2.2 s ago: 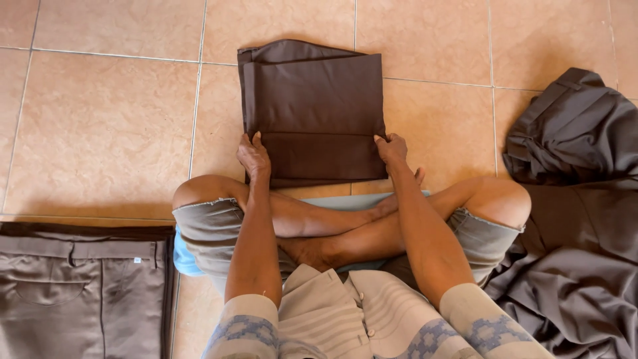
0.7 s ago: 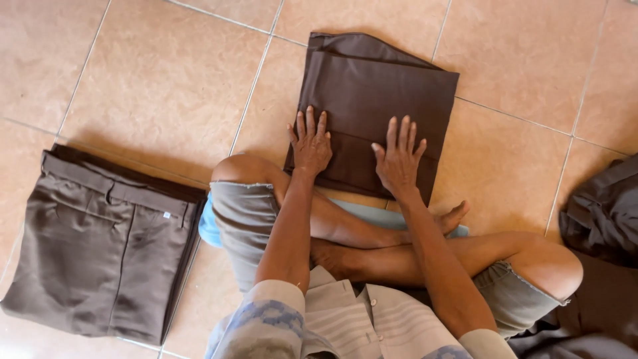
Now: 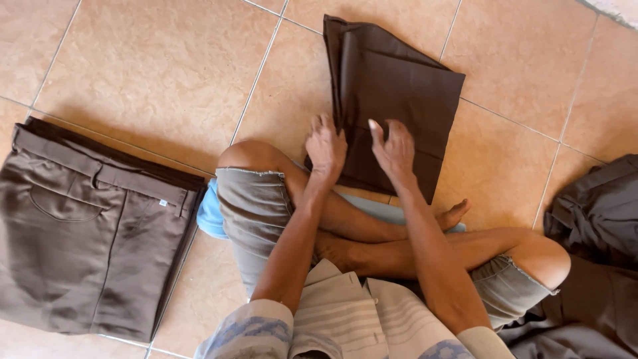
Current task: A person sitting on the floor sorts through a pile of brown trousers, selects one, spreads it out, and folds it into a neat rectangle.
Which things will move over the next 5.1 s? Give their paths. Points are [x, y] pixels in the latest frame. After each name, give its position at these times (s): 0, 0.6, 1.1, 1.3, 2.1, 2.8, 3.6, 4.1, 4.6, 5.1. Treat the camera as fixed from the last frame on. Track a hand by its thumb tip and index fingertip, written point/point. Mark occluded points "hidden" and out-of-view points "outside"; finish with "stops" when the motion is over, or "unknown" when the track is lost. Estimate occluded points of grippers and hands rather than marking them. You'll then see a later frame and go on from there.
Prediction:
folded brown trousers: [391, 105] [388, 109] [371, 108] [371, 106] [387, 117] [378, 114] [386, 108] stops
left hand: [341, 134]/[326, 117] [401, 209]/[402, 187] [361, 207]/[361, 183] [370, 212]/[368, 200] [319, 120]/[313, 106] [322, 133]/[296, 114] [358, 144]/[332, 104] [358, 141]/[332, 102] [358, 140]/[331, 100] [350, 137]/[329, 103]
right hand: [370, 125]/[381, 125] [370, 84]/[372, 80] [428, 138]/[430, 139] [410, 151]/[423, 153] [438, 142]/[450, 121] [434, 154]/[438, 156] [394, 141]/[414, 121] [408, 131]/[427, 114] [419, 137]/[443, 136] [414, 149]/[435, 137]

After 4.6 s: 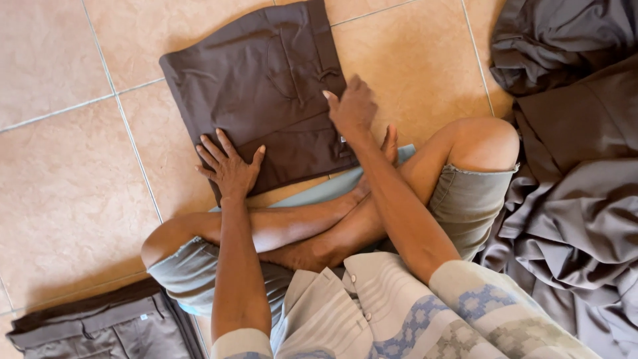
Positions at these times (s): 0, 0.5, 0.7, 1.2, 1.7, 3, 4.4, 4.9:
folded brown trousers: [259, 98] [259, 98] [259, 98] [266, 104] [270, 107] [167, 230] outside outside
left hand: [264, 147]/[217, 131] [259, 148]/[219, 133] [234, 146]/[202, 140] [218, 144]/[182, 146] [220, 145]/[203, 154] [76, 341]/[60, 336] outside outside
right hand: [325, 95]/[347, 77] [323, 113]/[334, 88] [340, 106]/[364, 84] [335, 101]/[362, 88] [334, 97]/[355, 97] [185, 155]/[184, 148] [119, 358]/[99, 344] [118, 351]/[92, 338]

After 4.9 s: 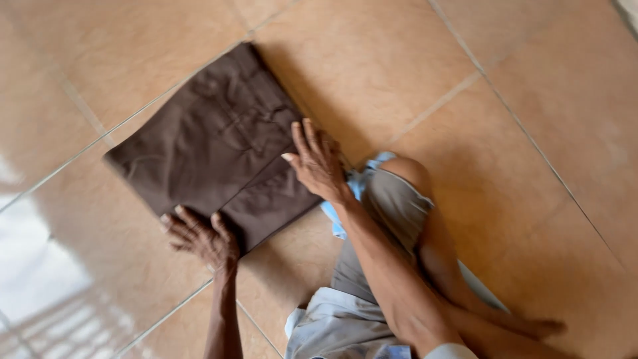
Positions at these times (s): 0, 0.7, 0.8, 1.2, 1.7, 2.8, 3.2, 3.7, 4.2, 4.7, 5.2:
loose brown trousers: hidden hidden outside outside outside outside outside outside [523, 258] [505, 250] [524, 266]
left hand: [217, 214]/[179, 208] [490, 206]/[468, 147] [546, 236]/[540, 179] outside outside outside outside outside [483, 223]/[451, 193] [469, 260]/[466, 216] [521, 261]/[519, 232]
right hand: [288, 154]/[297, 124] [533, 228]/[598, 227] [574, 269]/outside outside outside outside outside outside [544, 312]/[568, 311] [507, 294]/[547, 308] [516, 305]/[533, 295]

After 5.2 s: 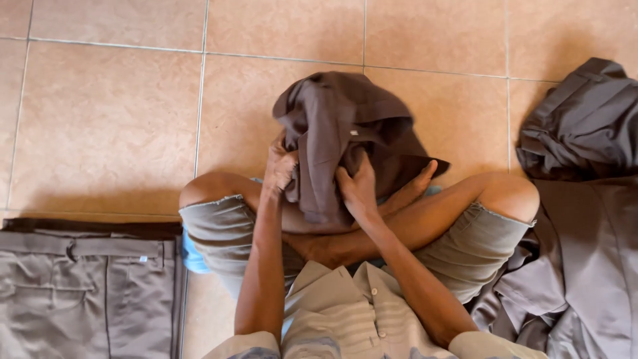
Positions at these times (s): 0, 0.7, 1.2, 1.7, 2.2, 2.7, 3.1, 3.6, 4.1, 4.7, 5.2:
loose brown trousers: [344, 135] [322, 145] [325, 146] [335, 138] [338, 138] [333, 131] [325, 139] [314, 140] [317, 134] [331, 137] [306, 140]
left hand: [315, 143]/[303, 126] [318, 206]/[311, 165] [256, 142]/[265, 145] [299, 150]/[303, 149] [354, 115]/[339, 79] [350, 177]/[347, 151] [225, 139]/[231, 143] [224, 133]/[230, 138] [326, 142]/[319, 143] [348, 135]/[346, 122] [326, 123]/[324, 115]
right hand: [338, 171]/[344, 153] [364, 179]/[358, 163] [368, 187]/[361, 168] [349, 161]/[374, 142] [362, 160]/[362, 142] [359, 176]/[348, 164] [380, 159]/[386, 141] [374, 151]/[381, 150] [361, 171]/[377, 153] [376, 166]/[373, 170] [378, 182]/[364, 169]

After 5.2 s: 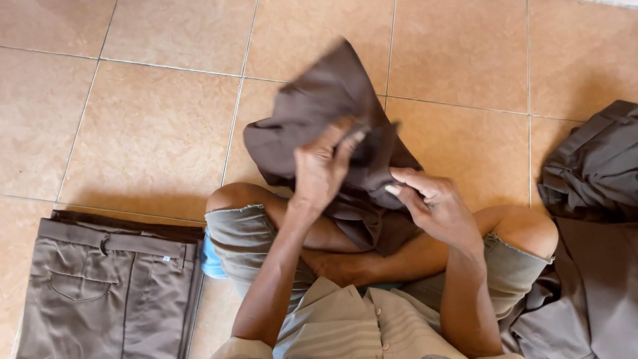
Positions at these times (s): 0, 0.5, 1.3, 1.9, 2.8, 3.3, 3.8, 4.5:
loose brown trousers: [337, 145] [337, 161] [317, 135] [331, 126] [352, 123] [347, 127] [346, 125] [338, 127]
left hand: [356, 131]/[355, 123] [373, 174]/[369, 150] [219, 132]/[220, 139] [203, 141]/[194, 148] [207, 138]/[204, 140] [207, 140]/[203, 143] [210, 139]/[209, 142] [203, 142]/[200, 147]
right hand: [400, 193]/[388, 179] [378, 165]/[370, 147] [410, 156]/[412, 140] [418, 160]/[434, 173] [405, 132]/[409, 118] [407, 143]/[418, 116] [423, 142]/[429, 134] [388, 177]/[385, 173]

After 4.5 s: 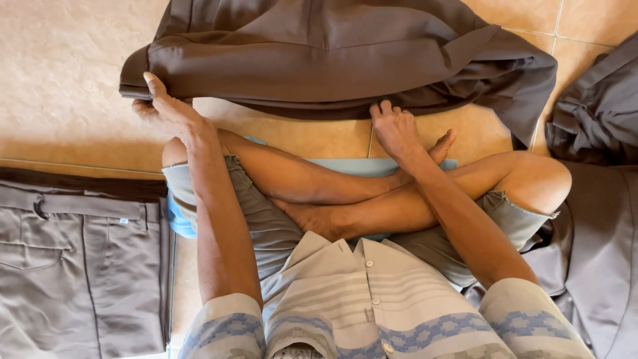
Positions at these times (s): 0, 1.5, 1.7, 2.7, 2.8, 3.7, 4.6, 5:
loose brown trousers: [324, 55] [331, 68] [336, 68] [329, 64] [328, 62] [367, 60] [327, 69] [326, 58]
left hand: [144, 77]/[142, 84] [140, 86]/[145, 87] [141, 85]/[148, 89] [138, 78]/[144, 85] [138, 79]/[143, 85] [294, 62]/[312, 42] [196, 79]/[198, 70] [192, 75]/[193, 72]
right hand: [381, 119]/[378, 114] [479, 86]/[482, 78] [460, 91]/[474, 80] [393, 88]/[393, 86] [397, 86]/[394, 82] [392, 82]/[394, 78] [395, 127]/[401, 118] [419, 99]/[416, 85]

